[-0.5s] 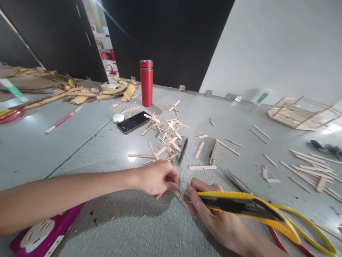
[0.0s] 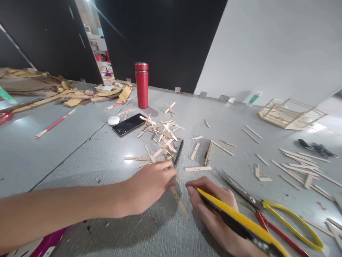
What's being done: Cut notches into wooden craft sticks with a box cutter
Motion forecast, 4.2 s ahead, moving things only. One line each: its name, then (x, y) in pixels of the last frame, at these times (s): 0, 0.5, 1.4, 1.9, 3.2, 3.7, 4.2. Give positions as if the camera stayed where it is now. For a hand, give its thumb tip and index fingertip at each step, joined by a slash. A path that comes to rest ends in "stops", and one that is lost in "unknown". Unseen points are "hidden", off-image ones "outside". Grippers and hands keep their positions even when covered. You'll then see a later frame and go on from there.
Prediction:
yellow box cutter: (238, 222) (232, 214) (228, 211) (233, 210) hidden (227, 218) (227, 200)
left hand: (172, 182)/(175, 188) (177, 235)/(186, 211) (174, 228)/(188, 206) (163, 223)/(189, 203) (165, 222)/(187, 202) (170, 215)/(184, 202) (164, 218)/(188, 205)
right hand: (189, 188)/(189, 194) (187, 188)/(194, 206) (190, 199)/(180, 193) (186, 186)/(195, 205) unknown

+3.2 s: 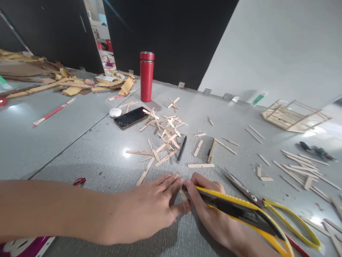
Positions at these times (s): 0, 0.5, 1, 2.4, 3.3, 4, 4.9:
yellow box cutter: hidden (236, 216) (234, 198) (216, 175) (225, 175) (228, 172) (215, 165)
left hand: (167, 216)/(190, 198) (173, 210)/(187, 198) (166, 213)/(191, 201) (163, 217)/(189, 206) (166, 215)/(189, 205) (161, 216)/(191, 207) (157, 216)/(191, 205)

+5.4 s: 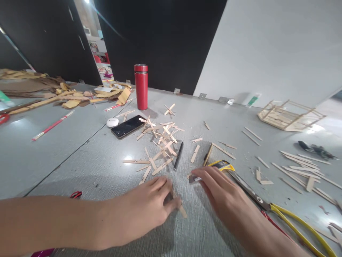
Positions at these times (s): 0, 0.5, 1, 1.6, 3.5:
yellow box cutter: (215, 167) (214, 168) (209, 171) stops
marked wooden craft stick: (178, 203) (187, 183) (192, 194) (190, 193) (196, 209)
left hand: (154, 212)/(176, 201) (177, 185)/(176, 192) (180, 194)/(183, 199) (180, 189)/(183, 198) (193, 210)/(187, 223)
right hand: (209, 187)/(191, 177) (217, 176)/(200, 168) (213, 175)/(199, 168) (214, 174)/(199, 164) (218, 204)/(213, 202)

